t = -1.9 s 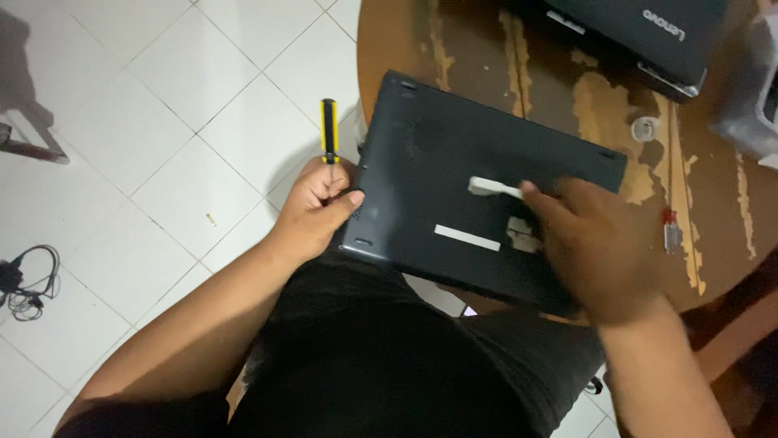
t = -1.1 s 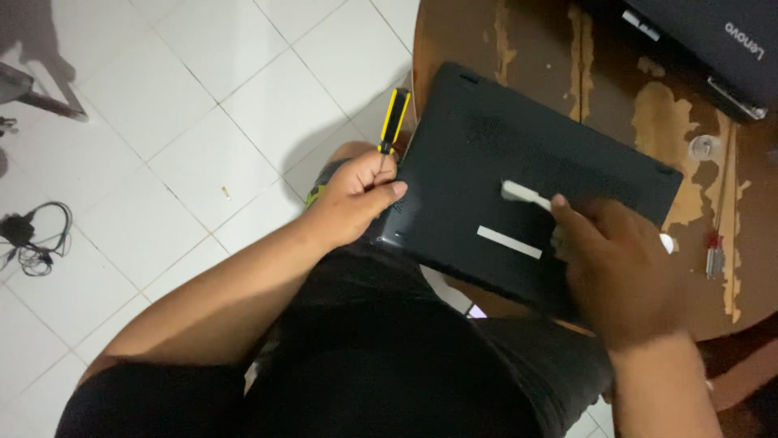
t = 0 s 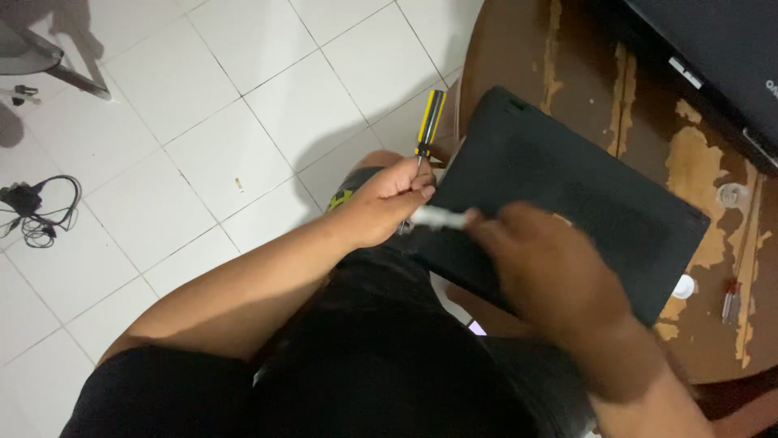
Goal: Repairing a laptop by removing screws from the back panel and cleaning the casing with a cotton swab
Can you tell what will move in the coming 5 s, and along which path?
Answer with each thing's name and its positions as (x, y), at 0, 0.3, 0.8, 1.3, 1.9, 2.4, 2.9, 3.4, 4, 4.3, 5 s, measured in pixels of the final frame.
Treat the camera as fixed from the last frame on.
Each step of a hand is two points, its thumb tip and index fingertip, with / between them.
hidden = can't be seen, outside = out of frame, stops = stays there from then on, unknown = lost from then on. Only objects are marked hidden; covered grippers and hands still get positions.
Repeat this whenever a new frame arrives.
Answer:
black laptop with white stickers: (553, 221) (551, 222) (554, 225) (555, 230) (525, 221) (519, 216) (517, 211) (543, 228) (589, 252) (572, 241) (572, 241)
white toothbrush: (467, 221) (524, 158) (540, 119) (621, 224) (595, 256) (684, 336) (777, 312) outside outside stops
yellow and black screwdriver: (422, 152) (423, 152) (426, 152) (427, 161) (410, 156) (406, 150) (410, 152) (445, 172) outside outside outside
left hand: (428, 195)/(416, 193) (433, 196)/(419, 192) (440, 202)/(444, 190) (436, 202)/(418, 199) (416, 190)/(403, 191) (415, 186)/(402, 185) (415, 191)/(399, 196) (455, 205)/(429, 216) (617, 320)/(660, 255) (579, 321)/(621, 257) (576, 318)/(623, 257)
right hand: (484, 251)/(471, 215) (541, 200)/(514, 169) (559, 135)/(539, 117) (638, 254)/(619, 234) (613, 280)/(601, 259) (664, 359)/(646, 342) (755, 334)/(733, 318) outside outside outside outside

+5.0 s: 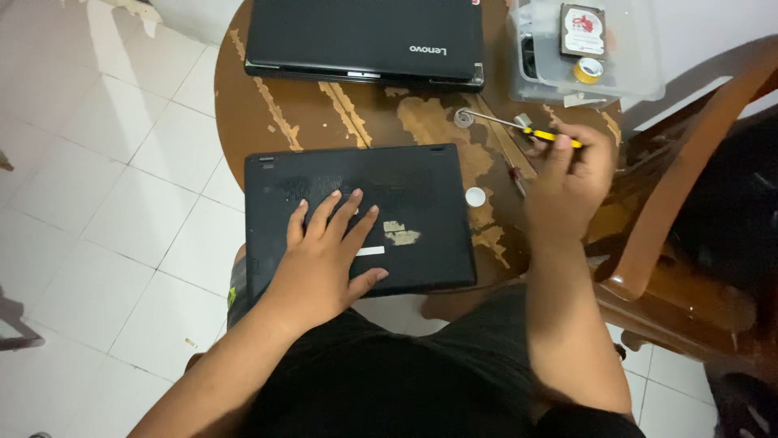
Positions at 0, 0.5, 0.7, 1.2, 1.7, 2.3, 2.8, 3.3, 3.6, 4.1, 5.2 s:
black laptop with white stickers: (360, 221) (360, 221) (360, 221) (360, 221) (360, 221) (360, 221) (360, 221) (349, 210) (344, 210) (331, 215) (264, 244)
yellow and black screwdriver: (528, 130) (498, 202) (476, 216) (474, 227) (462, 276) (453, 245) (324, 254) (267, 271) (267, 273) (252, 281) (267, 268)
left hand: (382, 272)/(375, 211) (374, 240)/(369, 210) (382, 255)/(378, 231) (360, 252)/(352, 245) (357, 250)/(349, 250) (353, 259)/(329, 240) (246, 294)/(259, 272) (271, 293)/(282, 274) (271, 294)/(283, 275) (258, 293)/(271, 273) (227, 305)/(229, 301)
right hand: (570, 136)/(563, 131) (543, 185)/(535, 188) (513, 195)/(503, 199) (504, 218)/(514, 206) (494, 280)/(529, 279) (485, 243)/(517, 232) (351, 239)/(351, 221) (285, 262)/(281, 240) (285, 264)/(276, 244) (271, 274)/(259, 258) (289, 253)/(280, 240)

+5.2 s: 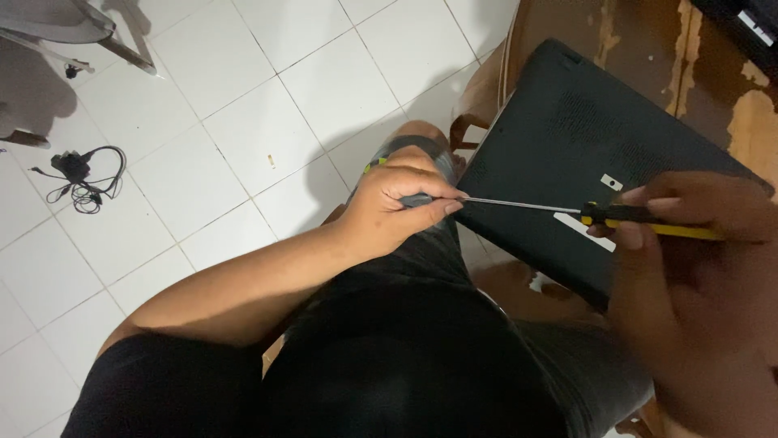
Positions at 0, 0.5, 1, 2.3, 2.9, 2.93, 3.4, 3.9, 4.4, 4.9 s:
black laptop with white stickers: (610, 185) (610, 185) (601, 186) (593, 182) stops
yellow and black screwdriver: (583, 213) (573, 215) (542, 212) (537, 195) (589, 184) (588, 185) (566, 200) (567, 205) (539, 205) (528, 206)
left hand: (460, 203)/(463, 201) (460, 214)/(468, 194) (451, 199)/(455, 206) (453, 198)/(447, 218) (462, 216)/(460, 191) (464, 214)/(463, 192) (454, 203)/(458, 204) (434, 180)/(450, 158) (453, 198)/(448, 214) (452, 198)/(448, 215)
right hand: (633, 219)/(664, 205) (623, 224)/(652, 200) (580, 217)/(595, 182) (577, 187)/(591, 161) (646, 175)/(662, 153) (645, 175)/(663, 156) (619, 199)/(640, 182) (618, 206)/(637, 181) (579, 207)/(596, 181) (564, 211)/(572, 183)

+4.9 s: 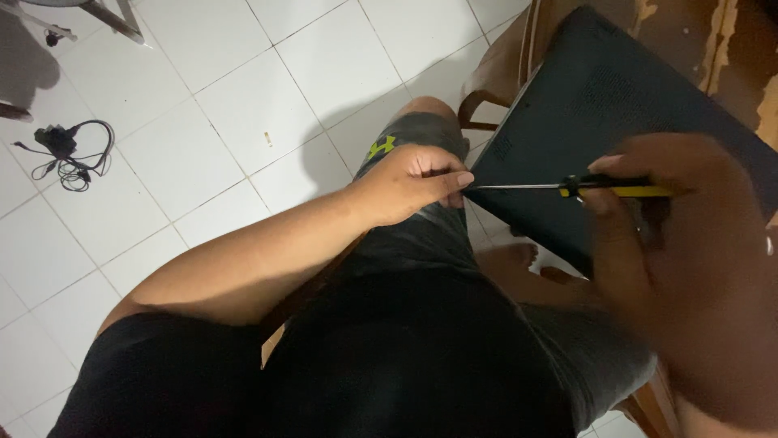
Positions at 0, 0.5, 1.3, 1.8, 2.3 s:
black laptop with white stickers: (632, 168) (634, 165) (700, 188) stops
yellow and black screwdriver: (563, 186) (531, 178) (549, 179) (563, 181) (546, 179)
left hand: (471, 178)/(466, 196) (468, 174)/(456, 192) (502, 199)/(501, 204) (506, 204)/(524, 188) (509, 194)/(516, 188)
right hand: (602, 192)/(615, 161) (506, 188)/(539, 146) (550, 197)/(540, 153) (545, 192)/(563, 136) (575, 189)/(545, 137)

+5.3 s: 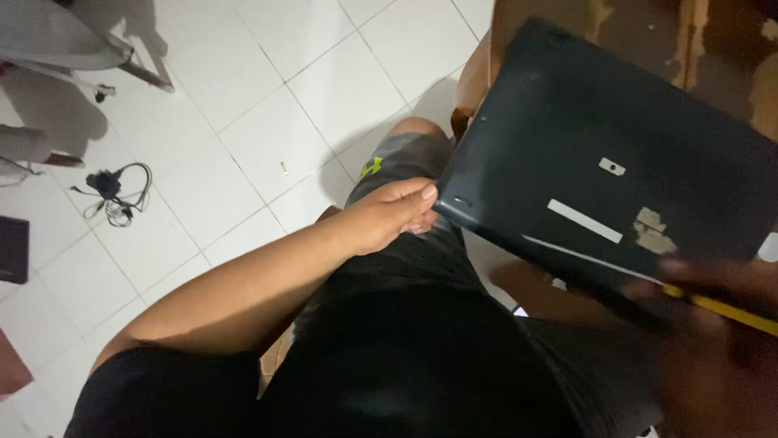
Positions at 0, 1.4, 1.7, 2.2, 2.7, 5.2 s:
black laptop with white stickers: (608, 176) (576, 176) (575, 175) (580, 174) (586, 177) (576, 148)
yellow and black screwdriver: (669, 288) (475, 216) (462, 205) (458, 203) (451, 228) outside
left hand: (431, 191)/(421, 213) (429, 194)/(415, 216) (428, 191)/(420, 214) (431, 193)/(419, 212) (431, 191)/(420, 212) (484, 134)/(458, 147)
right hand: (651, 281)/(682, 257) (461, 260)/(479, 233) (462, 209)/(448, 197) (474, 206)/(432, 186) (408, 233)/(436, 213) outside

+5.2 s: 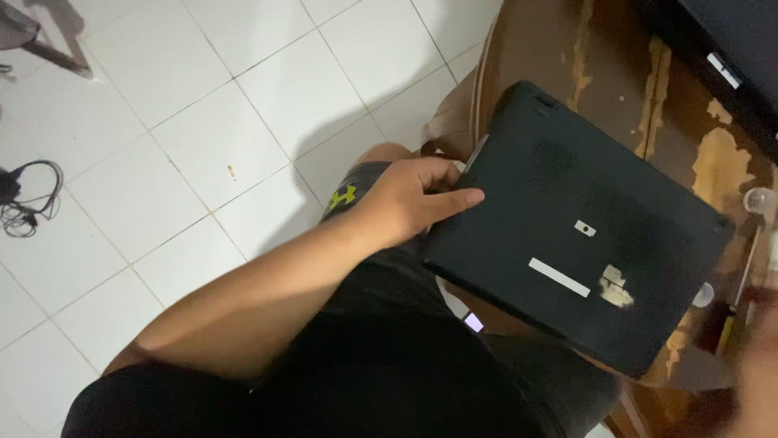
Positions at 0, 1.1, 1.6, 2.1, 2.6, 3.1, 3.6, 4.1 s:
black laptop with white stickers: (576, 231) (565, 223) (567, 225) (570, 229) (569, 229) (573, 235) (588, 237) (593, 242)
white toothbrush: hidden (495, 184) (504, 185) (504, 192) (512, 186) (614, 124) (579, 98) (576, 100)
left hand: (480, 196)/(452, 204) (456, 171)/(468, 188) (463, 169)/(465, 194) (460, 167)/(440, 198) (459, 170)/(440, 201) (473, 178)/(458, 201) (476, 182)/(489, 126) (475, 184)/(487, 132)
right hand: (772, 304)/(754, 289) (506, 199)/(481, 183) (527, 203)/(493, 184) (525, 215)/(497, 193) (526, 212)/(500, 186) (618, 136)/(624, 122) (593, 124)/(563, 93) (592, 123)/(562, 94)

